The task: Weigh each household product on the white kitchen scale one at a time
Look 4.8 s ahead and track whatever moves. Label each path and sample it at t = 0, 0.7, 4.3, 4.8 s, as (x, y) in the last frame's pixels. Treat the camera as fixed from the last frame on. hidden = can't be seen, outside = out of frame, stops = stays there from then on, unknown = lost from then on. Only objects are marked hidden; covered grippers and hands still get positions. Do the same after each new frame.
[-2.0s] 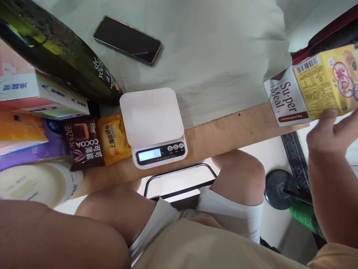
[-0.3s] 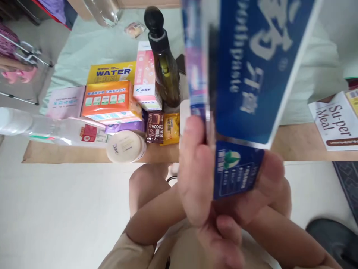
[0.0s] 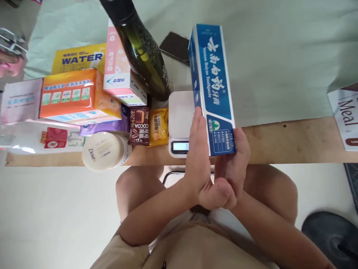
white Super Meal box: (346, 116) hidden outside outside

